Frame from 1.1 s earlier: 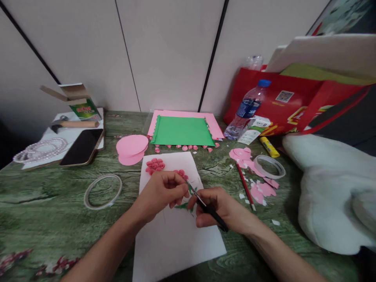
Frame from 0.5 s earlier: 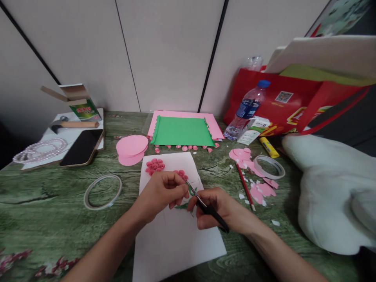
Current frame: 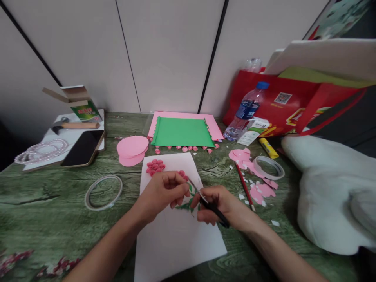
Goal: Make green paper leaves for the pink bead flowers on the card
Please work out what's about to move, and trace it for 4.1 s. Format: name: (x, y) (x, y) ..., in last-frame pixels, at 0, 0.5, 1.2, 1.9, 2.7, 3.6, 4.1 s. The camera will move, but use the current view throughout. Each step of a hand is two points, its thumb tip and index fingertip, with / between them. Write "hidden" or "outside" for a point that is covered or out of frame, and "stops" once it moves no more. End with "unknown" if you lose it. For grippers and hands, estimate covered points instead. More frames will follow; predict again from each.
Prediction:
black-handled scissors: (207, 204) (220, 174) (234, 179) stops
small green paper leaf: (192, 190) (171, 162) (168, 170) (172, 173) (171, 172) (118, 133) (197, 144)
left hand: (191, 187)/(186, 194) (170, 162)/(170, 170) (163, 170)/(171, 169) (169, 175)/(172, 178) (171, 174)/(168, 183) (125, 141)/(138, 148) (186, 156)/(198, 148)
right hand: (193, 215)/(194, 209) (223, 186)/(219, 172) (170, 168)/(170, 176) (173, 171)/(175, 177) (173, 165)/(174, 175) (170, 169)/(170, 169) (203, 137)/(198, 149)

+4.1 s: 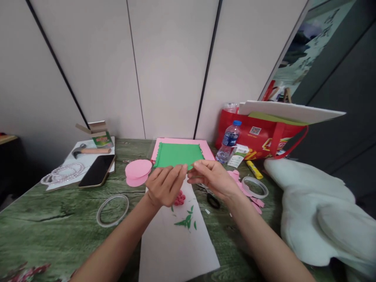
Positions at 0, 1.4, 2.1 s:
small green paper leaf: (190, 167) (188, 169) (183, 171)
left hand: (184, 175)/(191, 170) (187, 162)/(193, 178) (184, 175)/(183, 188)
right hand: (193, 163)/(192, 171) (189, 166)/(190, 170) (185, 173)/(185, 173)

